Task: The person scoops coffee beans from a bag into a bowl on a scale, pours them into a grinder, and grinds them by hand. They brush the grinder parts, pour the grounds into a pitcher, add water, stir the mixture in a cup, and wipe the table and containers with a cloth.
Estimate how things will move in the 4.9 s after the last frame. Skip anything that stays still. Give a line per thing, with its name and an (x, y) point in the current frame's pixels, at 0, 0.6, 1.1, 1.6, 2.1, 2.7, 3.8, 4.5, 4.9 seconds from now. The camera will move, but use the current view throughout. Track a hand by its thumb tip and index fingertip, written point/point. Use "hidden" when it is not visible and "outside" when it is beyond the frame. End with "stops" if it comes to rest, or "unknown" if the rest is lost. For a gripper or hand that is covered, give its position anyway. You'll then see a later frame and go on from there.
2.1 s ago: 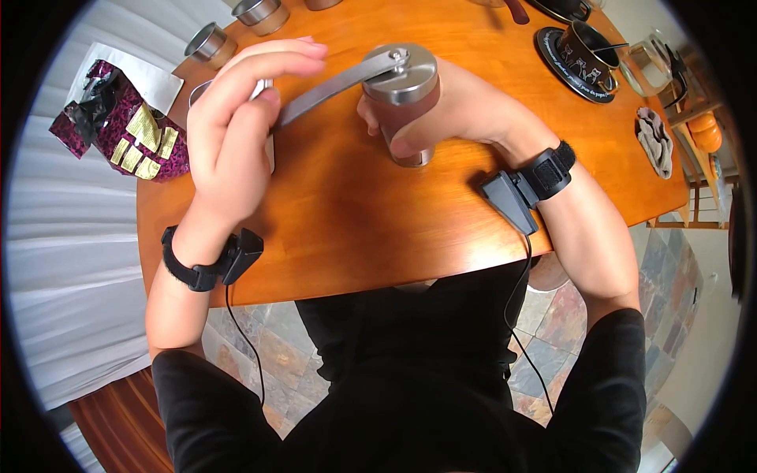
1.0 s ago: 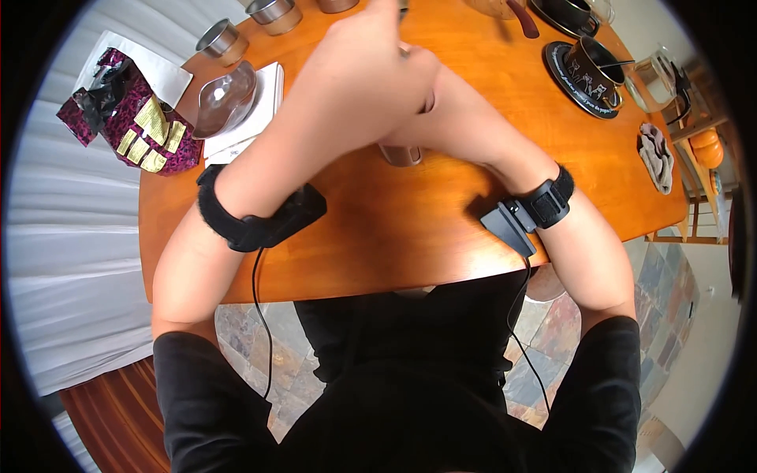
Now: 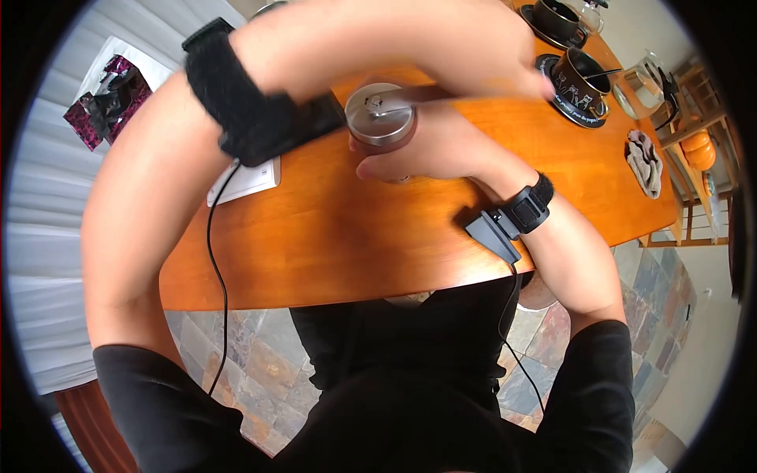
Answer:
steel hand coffee grinder with brown sleeve: (383, 125) (389, 128) (388, 118) (381, 136) (402, 119) (392, 125) (398, 121) (386, 136) (396, 121)
left hand: (538, 102)/(478, 71) (378, 253)/(332, 244) (297, 57)/(259, 85) (470, 36)/(414, 28) (430, 249)/(377, 221) (342, 27)/(310, 47) (287, 168)/(256, 159) (518, 82)/(463, 64) (449, 269)/(408, 241)
right hand: (366, 174)/(355, 131) (367, 166)/(363, 126) (376, 159)/(373, 119) (376, 184)/(359, 142) (383, 161)/(378, 128) (382, 171)/(363, 128) (380, 164)/(376, 128) (381, 181)/(366, 136) (377, 172)/(364, 126)

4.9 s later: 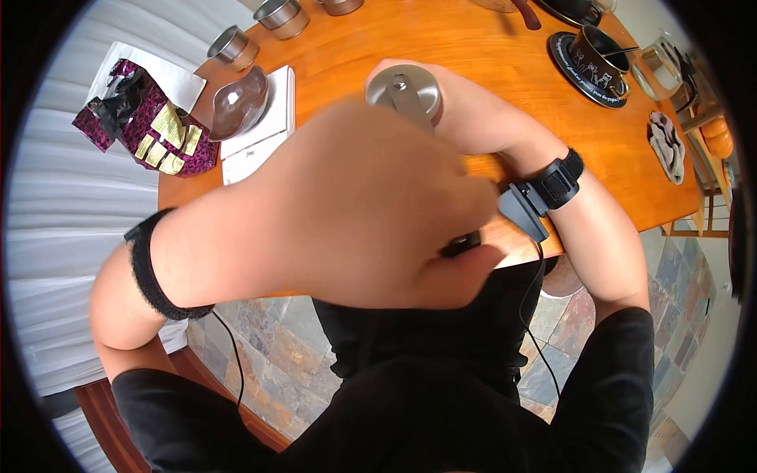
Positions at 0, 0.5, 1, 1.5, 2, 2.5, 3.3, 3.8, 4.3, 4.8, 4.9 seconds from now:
steel hand coffee grinder with brown sleeve: (407, 99) (402, 118) (398, 129) (411, 105) (403, 121) (396, 128) (404, 120) (409, 126) (410, 107) (413, 114) (403, 118)
left hand: (467, 253)/(423, 222) (288, 90)/(257, 103) (487, 15)/(438, 11) (442, 260)/(413, 233) (307, 49)/(273, 73) (503, 62)/(448, 41) (305, 64)/(298, 77) (454, 47)/(446, 43) (465, 264)/(463, 230) (280, 114)/(326, 88) (284, 66)/(318, 41)
right hand: (392, 154)/(377, 107) (397, 167)/(389, 127) (404, 187)/(371, 139) (397, 158)/(388, 118) (407, 169)/(376, 126) (405, 181)/(372, 133) (400, 166)/(384, 125) (406, 168)/(404, 145) (400, 156)/(379, 122) (404, 166)/(389, 123) (400, 171)/(384, 127)

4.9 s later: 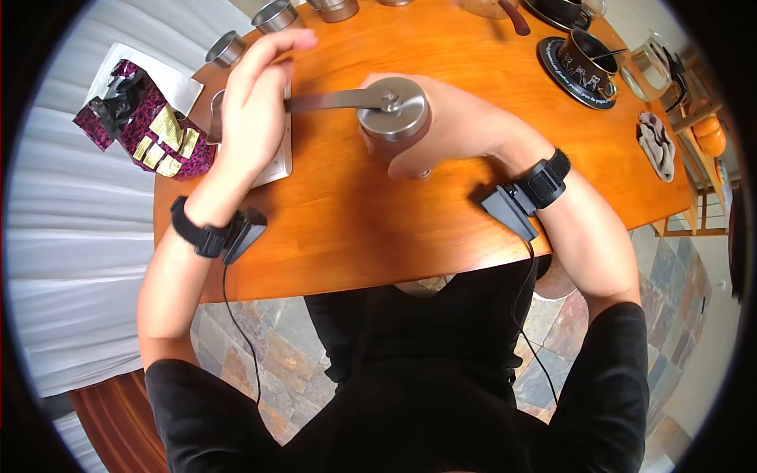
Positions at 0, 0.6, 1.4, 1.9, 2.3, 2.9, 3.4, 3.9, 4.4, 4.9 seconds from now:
steel hand coffee grinder with brown sleeve: (396, 121) (441, 84) (397, 120) (401, 124) (392, 132) (395, 124) (399, 116) (399, 119) (390, 129) (400, 125)
left hand: (283, 70)/(315, 46) (462, 109)/(468, 73) (278, 150)/(333, 103) (305, 16)/outside (382, 11)/outside (514, 197)/(529, 183) (401, 223)/(439, 167) (308, 68)/(273, 91) (523, 67)/(472, 43) (373, 260)/(338, 250)
right hand: (393, 171)/(378, 129) (405, 176)/(394, 154) (395, 168)/(374, 129) (391, 170)/(373, 131) (394, 178)/(388, 149) (389, 160)/(388, 141) (390, 166)/(375, 128) (392, 169)/(382, 129) (392, 181)/(372, 143) (397, 177)/(373, 133)

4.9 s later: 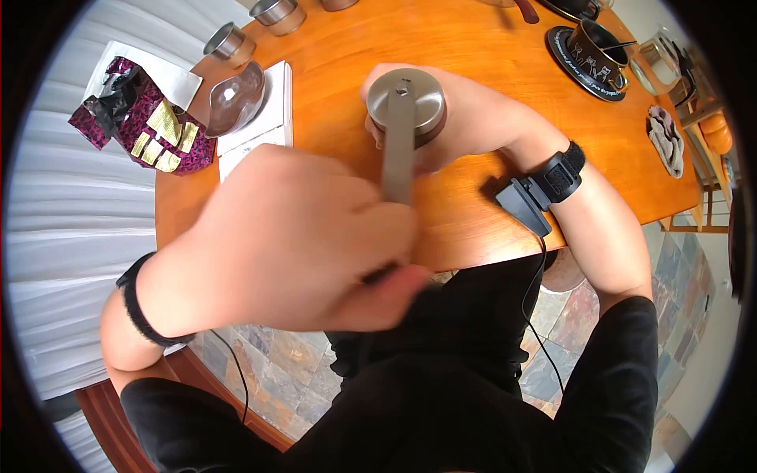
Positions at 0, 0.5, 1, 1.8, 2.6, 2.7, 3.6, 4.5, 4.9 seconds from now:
steel hand coffee grinder with brown sleeve: (407, 114) (399, 123) (403, 127) (411, 117) (399, 131) (407, 123) (411, 127) stops
left hand: (379, 258)/(342, 248) (313, 41)/(274, 69) (549, 80)/(495, 55) (294, 220)/(254, 205) (514, 28)/(464, 29) (544, 108)/(522, 78) (285, 139)/(260, 153) (537, 238)/(505, 182) (396, 301)/(360, 279)
right hand: (403, 168)/(378, 121) (409, 183)/(376, 135) (411, 182)/(384, 136) (411, 175)/(383, 127) (412, 193)/(373, 149) (415, 175)/(386, 134) (427, 186)/(374, 133) (421, 207)/(370, 154) (429, 198)/(372, 148)

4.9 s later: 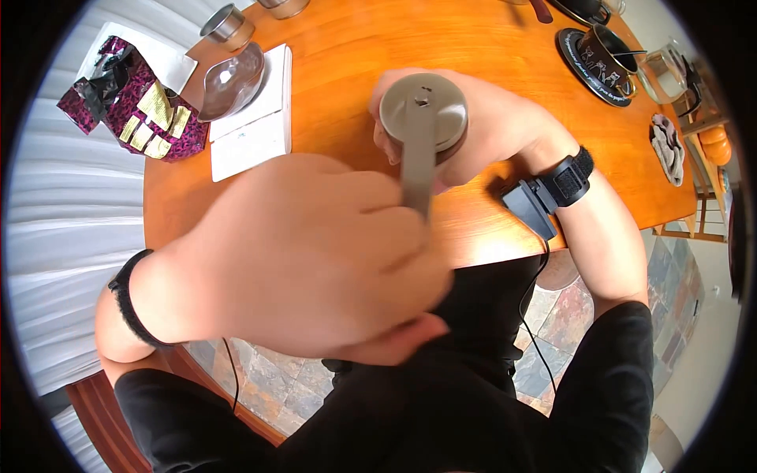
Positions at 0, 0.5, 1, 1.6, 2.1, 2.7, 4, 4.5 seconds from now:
steel hand coffee grinder with brown sleeve: (423, 121) (404, 137) (412, 154) (413, 124) (396, 129) (403, 145) (408, 89) (426, 95)
left hand: (406, 303)/(369, 280) (313, 52)/(280, 73) (568, 138)/(519, 91) (475, 306)/(439, 281) (280, 110)/(241, 132) (544, 47)/(486, 36) (468, 250)/(524, 205) (332, 179)/(409, 134)
right hand: (438, 193)/(379, 136) (421, 200)/(382, 154) (424, 201)/(374, 144) (413, 189)/(379, 146) (407, 191)/(379, 148) (411, 205)/(367, 146) (398, 135)/(373, 106) (414, 156)/(391, 109)

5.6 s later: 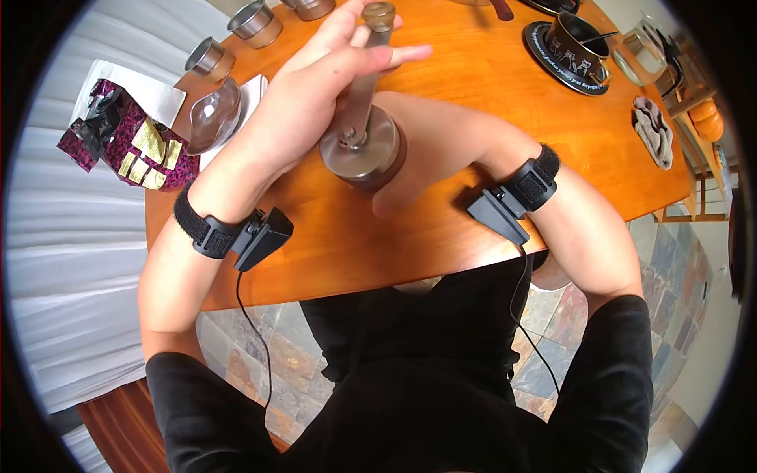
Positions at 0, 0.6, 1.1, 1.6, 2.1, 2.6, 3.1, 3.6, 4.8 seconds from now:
steel hand coffee grinder with brown sleeve: (364, 149) (451, 132) (367, 109) (371, 133) (378, 176) (366, 101) (364, 114) (379, 121) (360, 130)
left hand: (367, 33)/(366, 1) (430, 185)/(478, 118) (343, 226)/(366, 222) (263, 39)/(276, 23) (412, 121)/(410, 75) (458, 227)/(444, 186) (328, 237)/(381, 216) (250, 64)/(275, 46) (354, 265)/(427, 248)
right hand: (380, 205)/(364, 175) (375, 195)/(357, 181) (369, 165)/(338, 127) (374, 187)/(349, 144) (376, 204)/(350, 163) (390, 193)/(361, 146) (368, 172)/(344, 126) (378, 184)/(346, 138) (372, 185)/(341, 139)

